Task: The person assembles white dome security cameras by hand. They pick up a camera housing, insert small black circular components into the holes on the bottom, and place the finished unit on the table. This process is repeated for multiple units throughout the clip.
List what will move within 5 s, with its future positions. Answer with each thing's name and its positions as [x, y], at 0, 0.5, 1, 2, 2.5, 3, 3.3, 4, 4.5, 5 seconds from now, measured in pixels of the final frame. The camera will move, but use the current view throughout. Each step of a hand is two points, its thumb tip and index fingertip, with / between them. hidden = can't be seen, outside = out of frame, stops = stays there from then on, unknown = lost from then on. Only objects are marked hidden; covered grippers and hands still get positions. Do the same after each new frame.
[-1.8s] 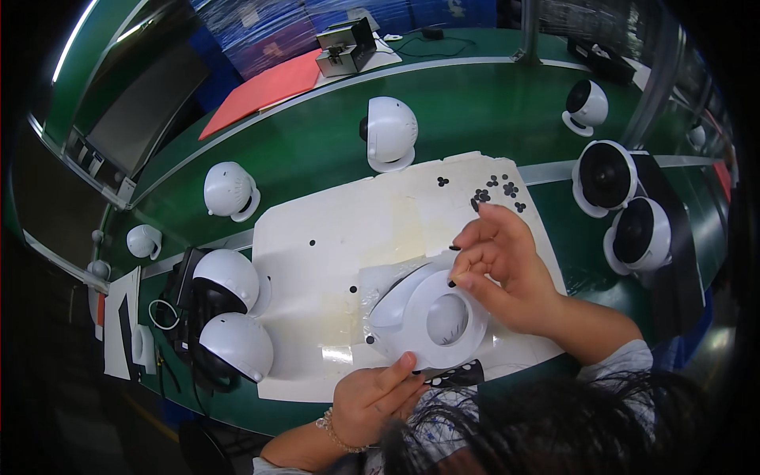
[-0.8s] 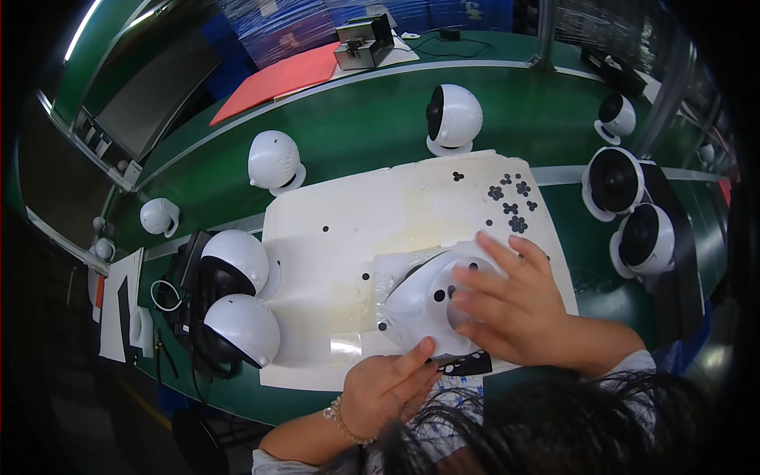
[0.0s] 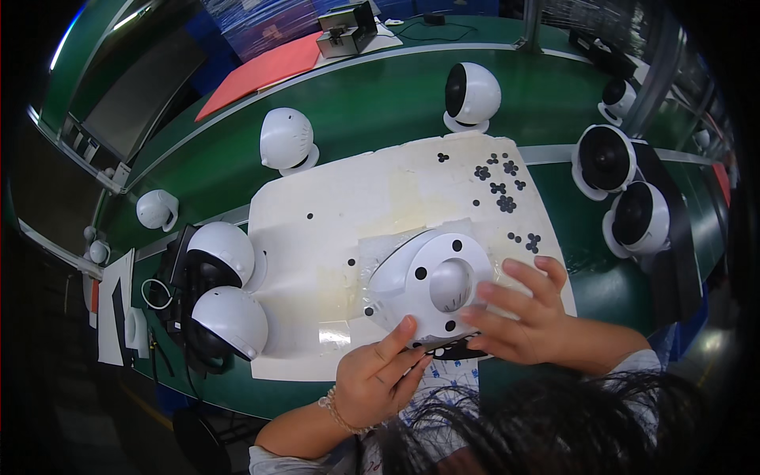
white dome camera: [427, 283] [429, 286] [433, 284] [452, 169] [606, 95] stops
white dome camera: [471, 95] [471, 95] [471, 95] [471, 95] [471, 95] [471, 95] [589, 101] [617, 143] [608, 149] [592, 145]
left hand: [421, 362]/[417, 353] [417, 377]/[419, 375] [420, 361]/[423, 357] [415, 370]/[423, 357] [422, 378]/[432, 364] [414, 371]/[423, 355] [407, 370]/[416, 353] [403, 368]/[416, 348] stops
right hand: [477, 330]/[475, 313] [473, 370]/[468, 350] [486, 305]/[483, 296] [492, 169]/[477, 162] [512, 121]/[520, 120] [534, 163]/[552, 159] [535, 127]/[554, 129] [544, 171]/[573, 167] [539, 175]/[575, 166] [501, 180]/[520, 170]

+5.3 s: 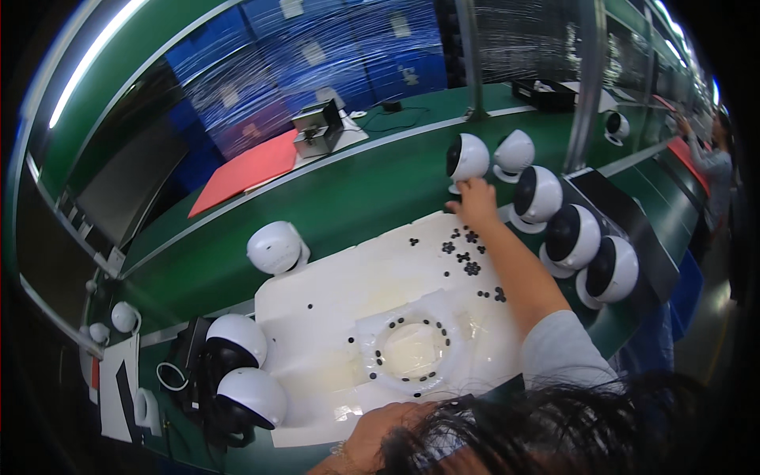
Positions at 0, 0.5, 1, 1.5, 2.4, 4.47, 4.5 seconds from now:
white dome camera: [467, 160] [402, 338] [413, 339] [413, 339] [413, 339] [409, 348] [408, 348]
sheet of black adhesive pads: [451, 411] [447, 417] [436, 414] [442, 413] [430, 417] [445, 401] [444, 401]
left hand: [423, 425]/[426, 404] [423, 417]/[424, 404] [415, 415]/[415, 399] [413, 425]/[416, 411] [417, 417]/[409, 411] [422, 410]/[412, 400] [422, 409]/[413, 401]
right hand: [452, 199]/[459, 186] [422, 301]/[423, 307] [445, 409]/[437, 393] [442, 419]/[430, 402] [441, 418]/[425, 412] [416, 335]/[396, 303] [415, 335]/[394, 306]

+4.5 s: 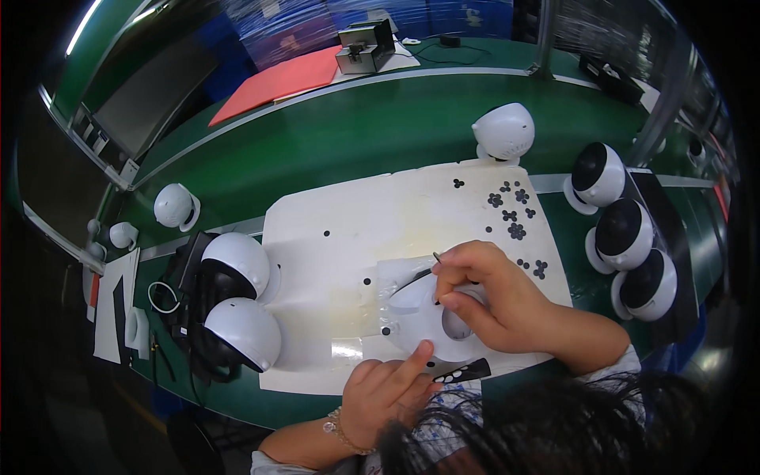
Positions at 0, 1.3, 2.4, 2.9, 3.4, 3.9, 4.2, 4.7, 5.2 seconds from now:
white dome camera: [437, 312] [445, 309] [448, 308] [444, 313] [447, 312] [447, 313] [448, 312] [454, 313] [453, 306]
white dome camera: [503, 132] [503, 132] [320, 226] stops
sheet of black adhesive pads: [458, 380] [454, 377] [461, 375] [460, 392] [458, 402] [454, 392] [452, 388] stops
left hand: [432, 383]/[425, 373] [427, 379]/[422, 369] [430, 386]/[426, 377] [428, 390]/[422, 383] [425, 397]/[424, 390] [421, 385]/[416, 379] [422, 378]/[420, 371] stops
right hand: [450, 300]/[439, 261] [510, 224]/[504, 196] [367, 266]/[361, 265] [506, 383]/[506, 368] [482, 398]/[481, 386] [503, 355]/[503, 348] [492, 337]/[490, 328] [491, 340]/[487, 330] [485, 316]/[475, 300]

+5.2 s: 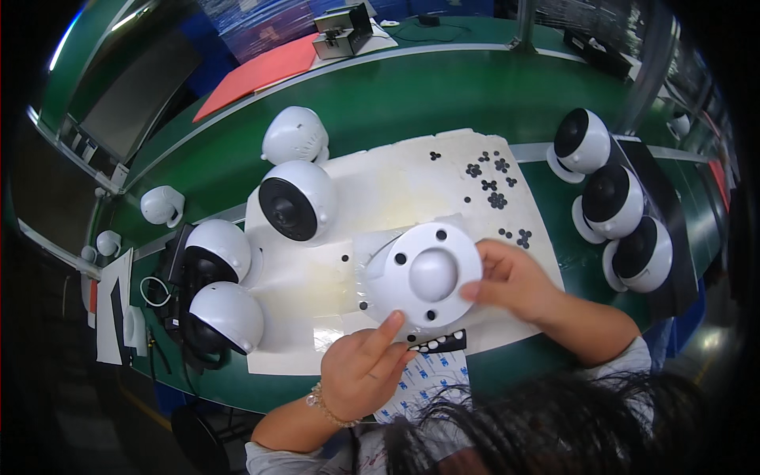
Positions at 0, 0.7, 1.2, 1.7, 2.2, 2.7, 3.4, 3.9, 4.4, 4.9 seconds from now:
white dome camera: [423, 274] [582, 83] stops
white dome camera: [293, 137] [293, 137] [370, 105] [415, 274] [422, 272] [422, 272] [422, 272] [423, 275] [421, 283] [410, 286]
sheet of black adhesive pads: [436, 361] [436, 350] [434, 357] [430, 365] [431, 371] [429, 375] [426, 370] [434, 361] stops
left hand: [404, 353]/[400, 346] [400, 365]/[413, 343] [415, 365]/[411, 348] [410, 362]/[404, 348] [408, 367]/[404, 360] [410, 365]/[399, 367] [405, 362]/[394, 366] [411, 348]/[396, 347] [408, 364]/[394, 357] [409, 358]/[399, 353]
right hand: [464, 286]/[454, 271] [390, 165]/[396, 161] [385, 98]/[393, 93] [477, 260]/[475, 241] [453, 366]/[451, 360] [445, 375]/[427, 367] [457, 381]/[437, 368] [468, 228]/[472, 145] [463, 258]/[462, 195] [419, 269]/[408, 193]

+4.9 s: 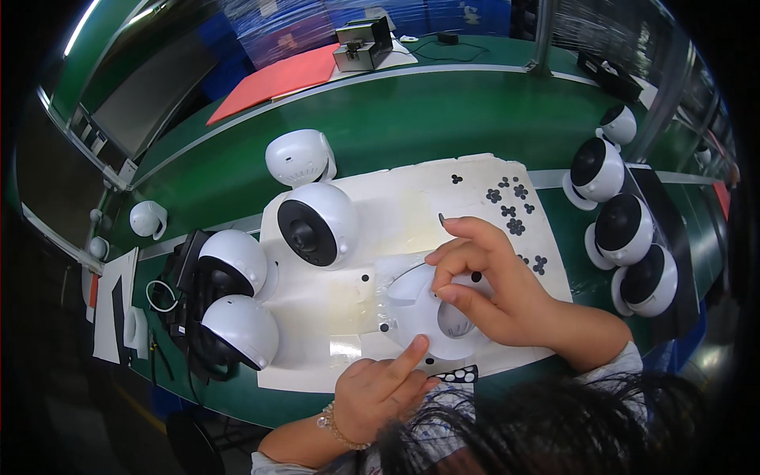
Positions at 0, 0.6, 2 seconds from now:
sheet of black adhesive pads: [452, 384] [454, 382] [440, 395]
right hand: [446, 295]/[443, 224] [461, 317]/[453, 292] [459, 385]/[448, 344]

